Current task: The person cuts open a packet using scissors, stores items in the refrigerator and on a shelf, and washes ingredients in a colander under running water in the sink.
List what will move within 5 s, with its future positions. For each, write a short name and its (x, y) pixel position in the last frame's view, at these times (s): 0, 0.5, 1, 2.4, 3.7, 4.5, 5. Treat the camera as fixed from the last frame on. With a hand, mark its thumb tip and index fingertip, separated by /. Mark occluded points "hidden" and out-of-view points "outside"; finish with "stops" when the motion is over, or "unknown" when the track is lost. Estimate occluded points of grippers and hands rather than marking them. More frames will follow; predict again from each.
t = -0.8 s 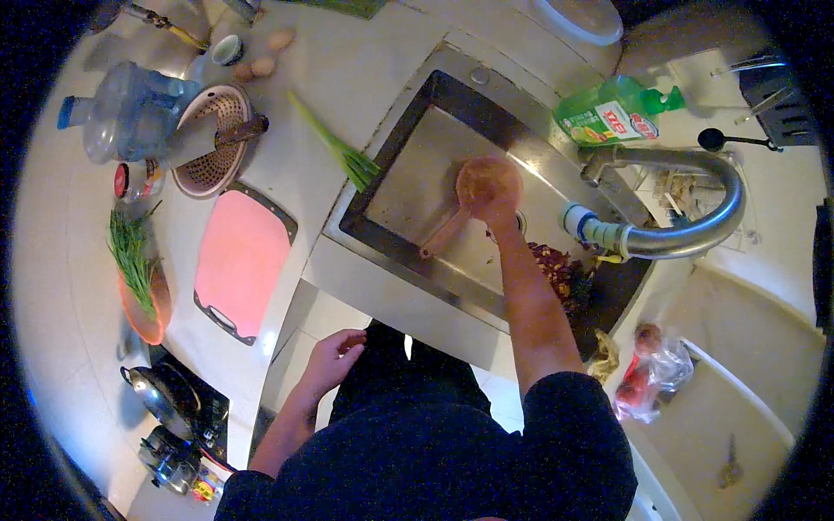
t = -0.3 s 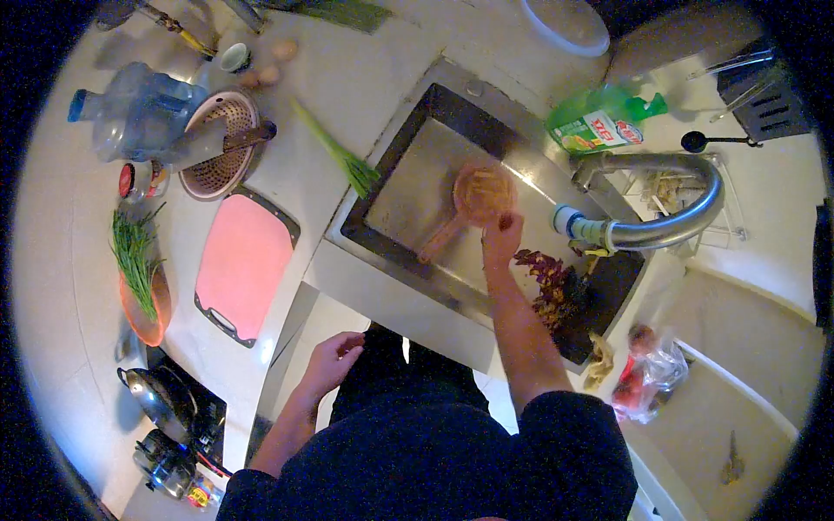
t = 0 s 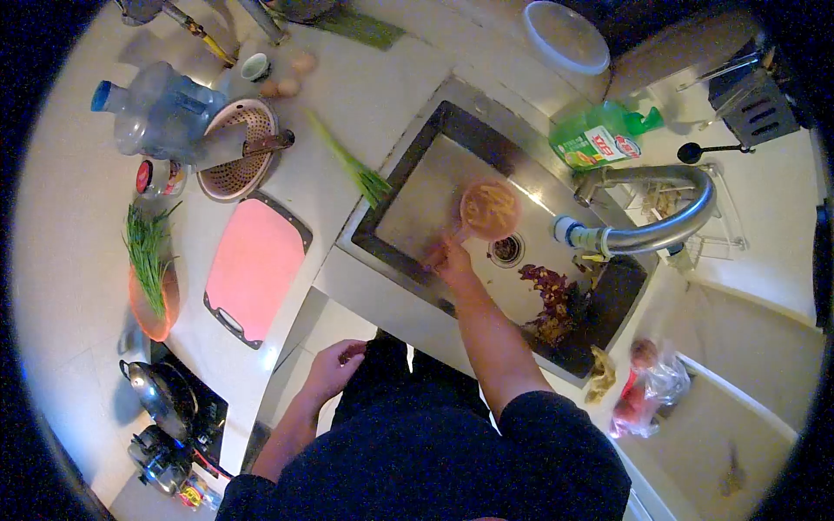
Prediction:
pink plastic scoop with yellow food strips: (487, 212) (498, 214) (497, 213) (496, 208) (518, 241) (518, 236) (498, 190)
clear round plastic bowl: (567, 38) (567, 38) (567, 38) (567, 38) (570, 43) (582, 6) (570, 42)
left hand: (362, 358)/(363, 345) (364, 366)/(366, 353) (366, 372)/(367, 358) (374, 298)/(375, 281) (533, 15)/(523, 7) outside (360, 85)/(353, 90)
right hand: (445, 236)/(444, 241) (465, 254)/(469, 259) (473, 257)/(477, 261) (487, 290)/(494, 288) (485, 310)/(488, 316) (486, 306)/(488, 314) (474, 271)/(479, 275)

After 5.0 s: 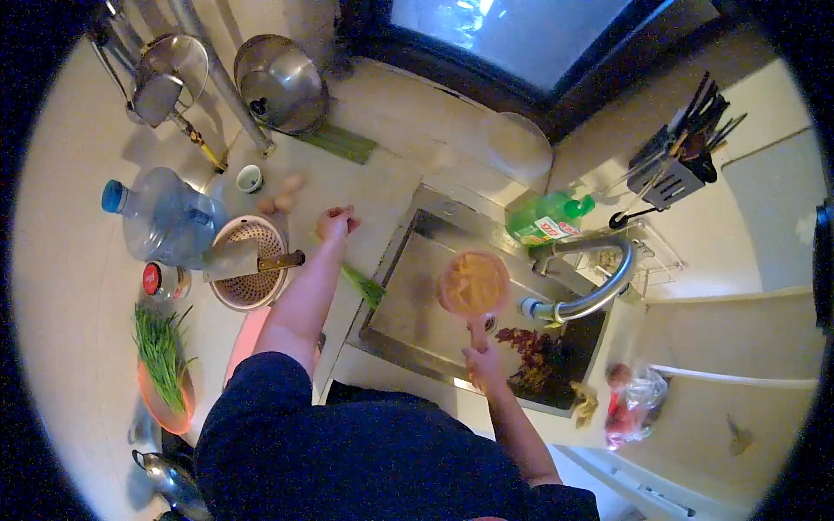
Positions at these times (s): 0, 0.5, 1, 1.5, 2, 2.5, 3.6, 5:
pink plastic scoop with yellow food strips: (474, 287) (416, 180) (383, 178) stops
left hand: (351, 205)/(345, 208) (349, 222)/(354, 222) (333, 291)/(338, 287) (356, 300)/(361, 295) (410, 345)/(414, 340) (483, 399)/(483, 394) (487, 284)/(498, 291) (489, 281)/(495, 290)
right hand: (466, 349)/(470, 350) (419, 254)/(428, 259) (390, 231)/(397, 236) (426, 224)/(436, 216) (499, 371)/(506, 363) (552, 328)/(556, 320) (495, 289)/(492, 294) (490, 311)/(487, 299)

